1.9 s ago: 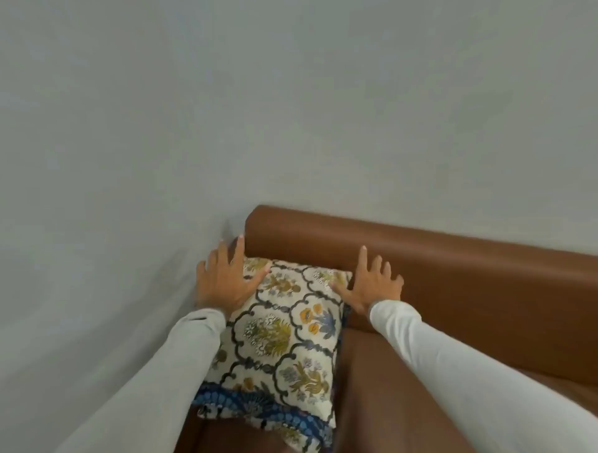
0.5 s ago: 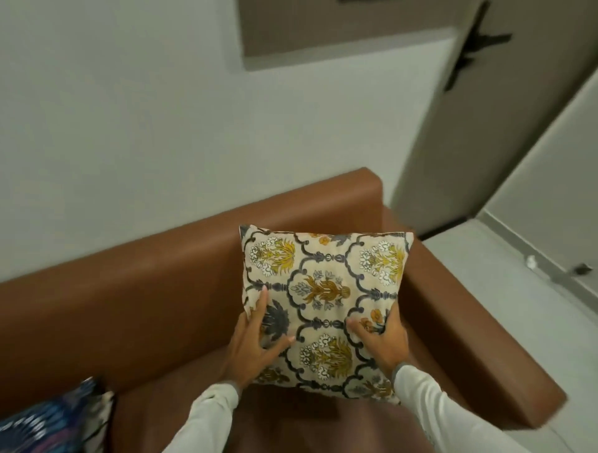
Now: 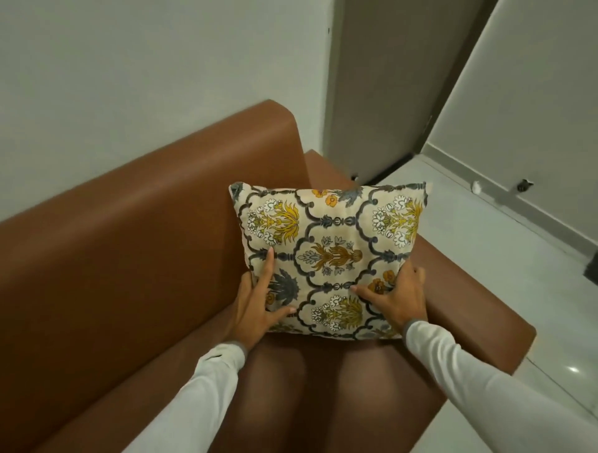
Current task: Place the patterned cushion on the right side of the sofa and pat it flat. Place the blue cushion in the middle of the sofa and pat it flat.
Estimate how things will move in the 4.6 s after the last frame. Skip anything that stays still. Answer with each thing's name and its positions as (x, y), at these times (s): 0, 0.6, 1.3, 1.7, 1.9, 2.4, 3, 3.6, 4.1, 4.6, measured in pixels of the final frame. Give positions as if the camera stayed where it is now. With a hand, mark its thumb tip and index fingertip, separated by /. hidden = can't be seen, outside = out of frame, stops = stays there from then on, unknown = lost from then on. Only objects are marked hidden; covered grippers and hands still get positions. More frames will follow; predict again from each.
cream floral patterned cushion: (329, 263) (326, 263) (333, 263) (223, 346) stops
blue fan-patterned cushion: outside outside outside outside outside outside outside (87, 408) (105, 405) (107, 408)
left hand: (302, 308)/(270, 249) (308, 298)/(291, 220) (305, 294)/(297, 221) (166, 343)/(123, 268) outside outside outside outside outside outside
right hand: (348, 288)/(384, 257) (338, 299)/(358, 223) (348, 305)/(364, 228) (236, 330)/(245, 236) (85, 418)/(91, 297) outside outside (79, 440)/(137, 344) (80, 446)/(140, 355) outside/(70, 369)

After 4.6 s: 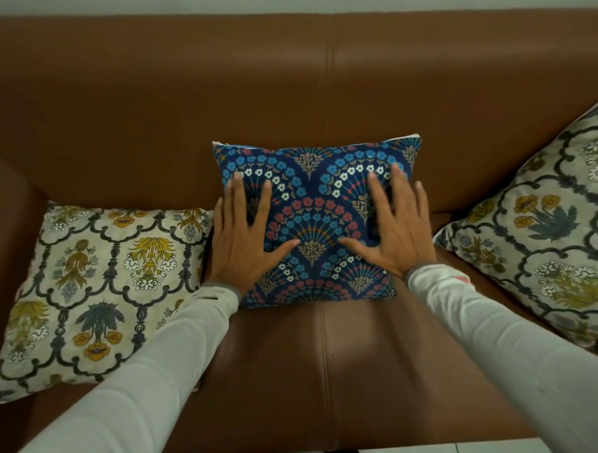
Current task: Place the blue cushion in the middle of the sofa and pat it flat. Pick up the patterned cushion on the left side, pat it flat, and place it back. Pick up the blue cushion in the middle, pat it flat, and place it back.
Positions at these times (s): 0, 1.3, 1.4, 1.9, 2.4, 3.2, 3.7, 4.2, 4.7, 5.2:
blue fan-patterned cushion: (316, 226) (315, 215) (315, 215) (315, 215) (315, 215) (315, 215) (315, 215) (315, 215) (319, 229) (320, 210)
cream floral patterned cushion: (107, 294) (107, 294) (118, 294) (138, 294) (49, 244) (75, 248) (67, 249) stops
left hand: (298, 236)/(263, 182) (94, 260)/(51, 229) (65, 268)/(28, 254) (49, 282)/(13, 272) (7, 306)/outside (23, 283)/outside (65, 272)/outside (272, 245)/(246, 164) (295, 255)/(245, 196) (301, 240)/(258, 190)
right hand: (340, 234)/(377, 171) (155, 263)/(175, 204) (130, 270)/(173, 216) (113, 279)/(173, 238) (10, 244)/(48, 150) (78, 265)/(3, 167) (115, 254)/(62, 164) (308, 227)/(331, 138) (358, 235)/(384, 207) (365, 224)/(397, 186)

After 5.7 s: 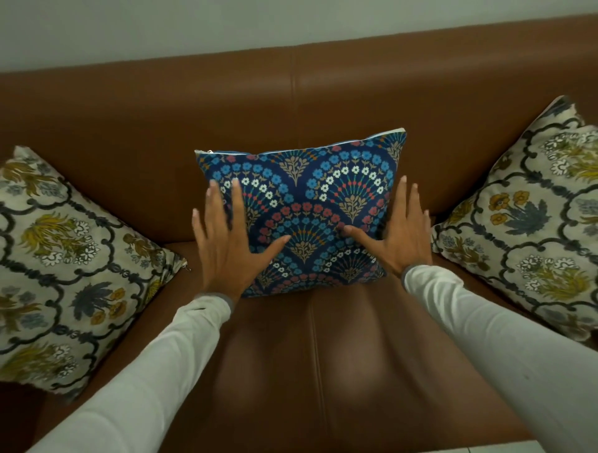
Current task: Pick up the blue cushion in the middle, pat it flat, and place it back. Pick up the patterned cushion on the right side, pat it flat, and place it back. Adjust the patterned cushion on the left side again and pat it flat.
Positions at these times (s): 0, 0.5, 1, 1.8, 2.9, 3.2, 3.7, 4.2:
cream floral patterned cushion: (533, 224) (533, 224) (512, 231) (553, 222) outside outside hidden hidden
blue fan-patterned cushion: (304, 217) (295, 208) stops
cream floral patterned cushion: (65, 271) (65, 271) (65, 271) (65, 271) (65, 271) (65, 271) (65, 271) (90, 274)
left hand: (288, 237)/(233, 182) (432, 221)/(426, 150) (592, 202)/(516, 169) (592, 210)/(529, 147) (535, 199)/(532, 126) (367, 156)/(334, 77) outside outside
right hand: (343, 228)/(403, 178) (488, 248)/(545, 194) outside outside outside (426, 160)/(451, 79) (90, 243)/(74, 154) (87, 278)/(90, 207)

